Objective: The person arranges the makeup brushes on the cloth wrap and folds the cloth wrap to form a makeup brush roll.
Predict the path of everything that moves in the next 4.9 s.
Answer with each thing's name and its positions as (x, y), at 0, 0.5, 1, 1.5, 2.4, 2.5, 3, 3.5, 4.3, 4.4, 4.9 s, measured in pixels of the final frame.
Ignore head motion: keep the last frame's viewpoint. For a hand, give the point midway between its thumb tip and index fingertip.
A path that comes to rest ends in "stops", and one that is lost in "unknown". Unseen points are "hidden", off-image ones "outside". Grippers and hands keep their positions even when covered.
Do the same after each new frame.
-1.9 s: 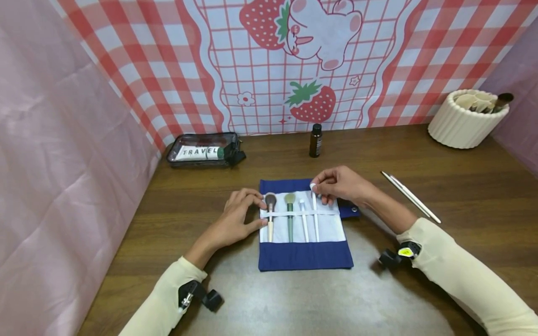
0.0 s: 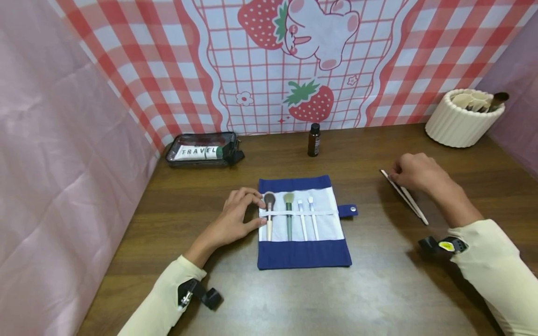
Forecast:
thin pale pink makeup brush: (403, 196) (396, 191) (375, 174) (356, 167) (320, 181) (320, 182) (320, 199) (321, 202) (321, 216) stops
right hand: (392, 179) (386, 181) (365, 159) (348, 151) (318, 167) (318, 167) (316, 178) (315, 175) (316, 194) (316, 197) (323, 187)

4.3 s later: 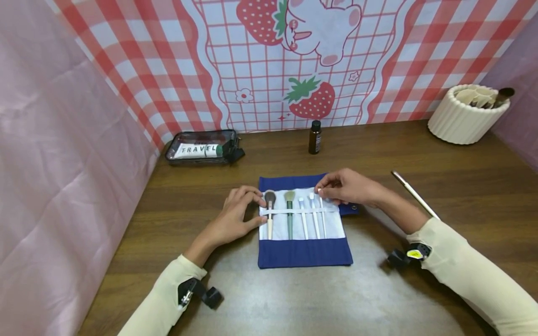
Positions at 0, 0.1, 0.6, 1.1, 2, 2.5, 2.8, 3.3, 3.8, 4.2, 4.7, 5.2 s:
slim cream makeup brush with dark tip: (416, 195) (416, 195) (416, 195) (416, 195) (417, 191) (382, 170) (360, 167) (335, 175) (329, 185) (331, 194) (332, 197) (332, 209)
right hand: (317, 193) (317, 195) (324, 186) (381, 168) (403, 177) (374, 152) (359, 148) (335, 156) (327, 168) (327, 174) (328, 173) (328, 188)

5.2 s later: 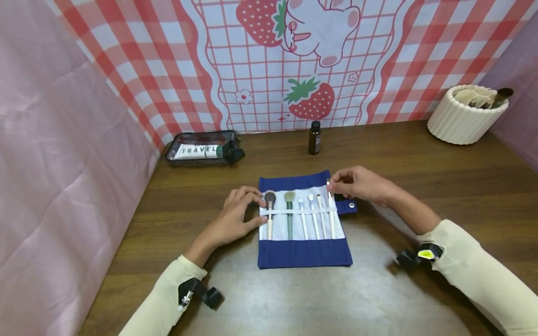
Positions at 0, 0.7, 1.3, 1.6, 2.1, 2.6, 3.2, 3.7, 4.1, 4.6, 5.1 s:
navy blue cloth brush wrap with white lining: (303, 223) (303, 223) (301, 220) (300, 221) (311, 216) (312, 205) (310, 204) (308, 201) (308, 200) (307, 199) (306, 196)
white makeup brush with white bristles: (314, 217) (314, 217) (314, 217) (312, 216) (318, 201) (310, 190) stops
thin pale pink makeup brush: (322, 217) (322, 217) (322, 217) (320, 215) (325, 197) (309, 186) stops
slim cream makeup brush with dark tip: (331, 209) (330, 218) (329, 207) (329, 215) (331, 194) (308, 179) stops
left hand: (265, 212) (265, 213) (262, 186) (262, 186) (261, 206) (273, 233) (276, 237) (275, 222) (274, 217) (279, 220) (275, 211)
right hand: (328, 189) (331, 197) (285, 235) (279, 258) (324, 251) (352, 220) (353, 229) (349, 213) (348, 212) (345, 218) (344, 202)

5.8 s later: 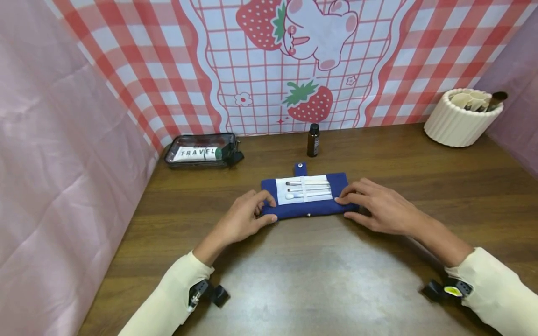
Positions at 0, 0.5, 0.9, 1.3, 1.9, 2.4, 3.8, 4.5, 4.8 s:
left hand: (275, 211) (272, 209) (270, 202) (275, 207) (274, 203) (276, 195) (276, 200) stops
right hand: (342, 210) (341, 201) (341, 195) (339, 191) (338, 193) (334, 189) (303, 181) (307, 192) (308, 201)

